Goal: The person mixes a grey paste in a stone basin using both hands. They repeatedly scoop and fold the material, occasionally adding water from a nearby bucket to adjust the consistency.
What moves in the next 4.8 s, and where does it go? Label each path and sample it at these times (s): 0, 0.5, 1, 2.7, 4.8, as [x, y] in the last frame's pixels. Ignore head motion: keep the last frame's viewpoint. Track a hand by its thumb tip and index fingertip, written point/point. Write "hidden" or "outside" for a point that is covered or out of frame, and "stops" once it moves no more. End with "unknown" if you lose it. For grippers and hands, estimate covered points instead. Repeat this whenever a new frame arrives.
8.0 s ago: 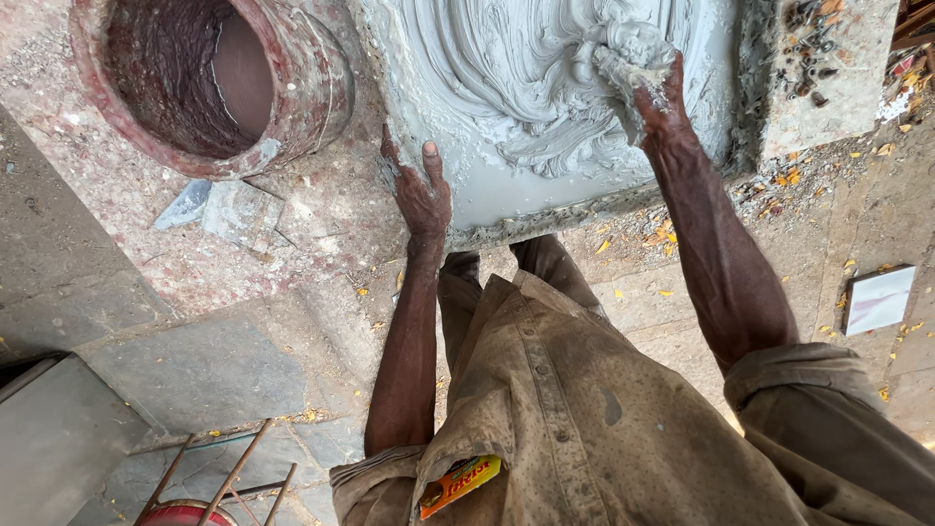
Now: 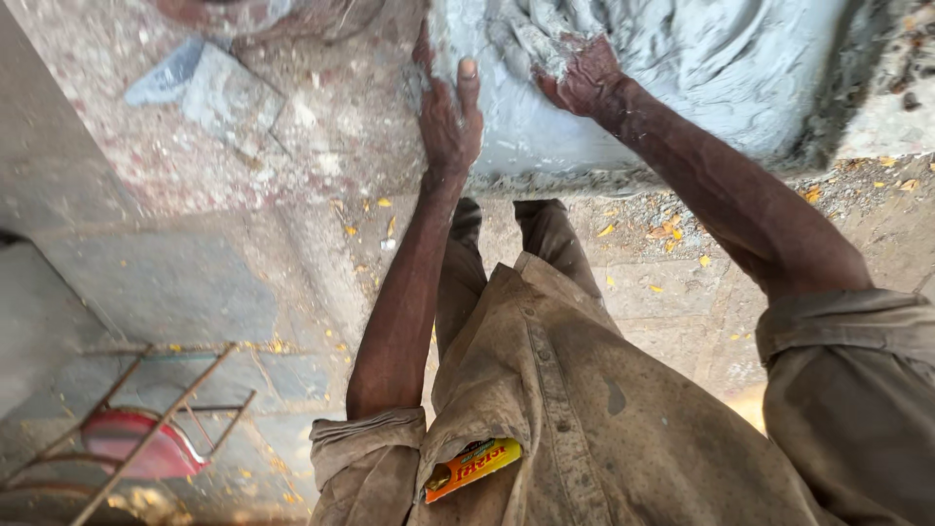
thick grey paste: [650, 58] [664, 28] outside hidden outside
left hand: [467, 56]/[427, 28] [473, 63]/[431, 49] [476, 68]/[439, 57] [477, 64]/[426, 47] [481, 63]/[437, 42]

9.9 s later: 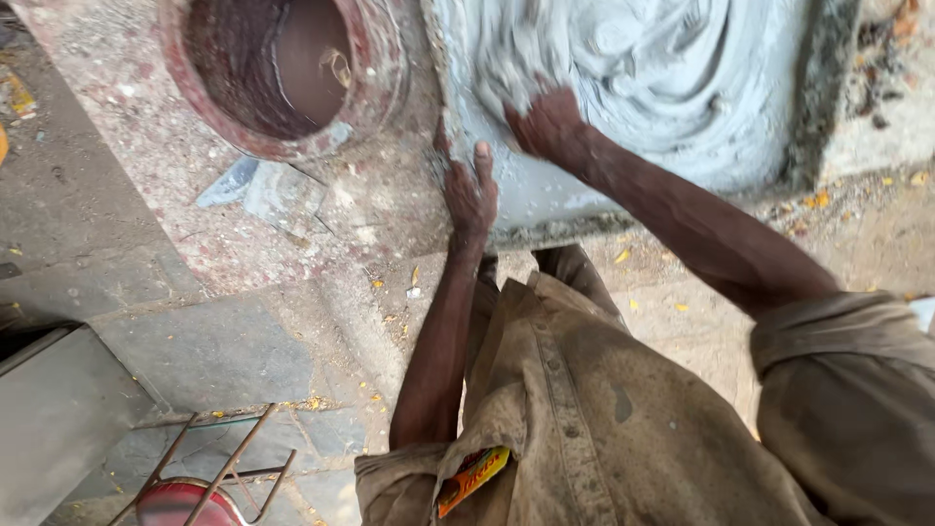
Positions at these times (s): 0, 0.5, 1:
left hand: [487, 144]/[455, 121] [486, 146]/[444, 136] [492, 142]/[451, 132]

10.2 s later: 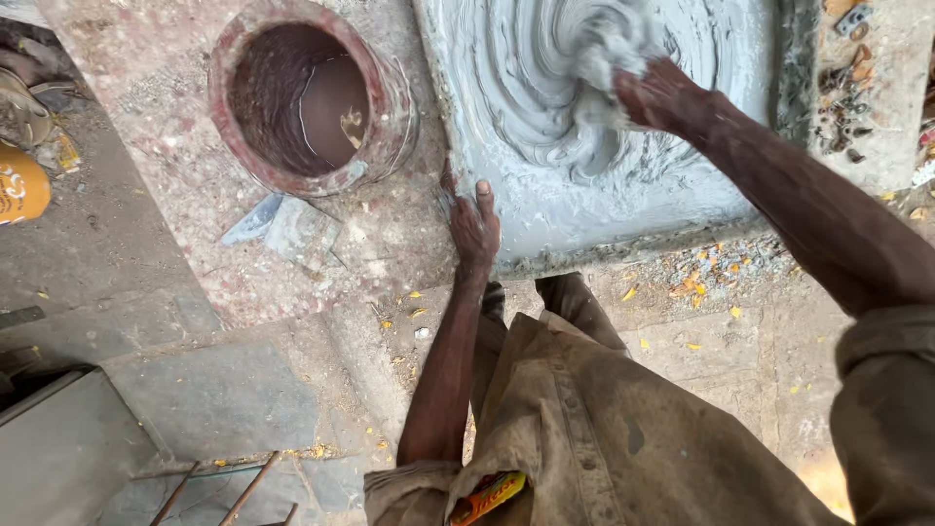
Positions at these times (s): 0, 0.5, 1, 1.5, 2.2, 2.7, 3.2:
thick grey paste: [584, 80] [589, 91] [593, 100] [596, 108] [602, 91] [613, 101] [624, 111]
left hand: [487, 179]/[460, 175] [480, 195]/[447, 177] [475, 183]/[446, 165] [476, 185]/[444, 174] [478, 196]/[442, 183] [484, 193]/[448, 177] [490, 184]/[448, 163]

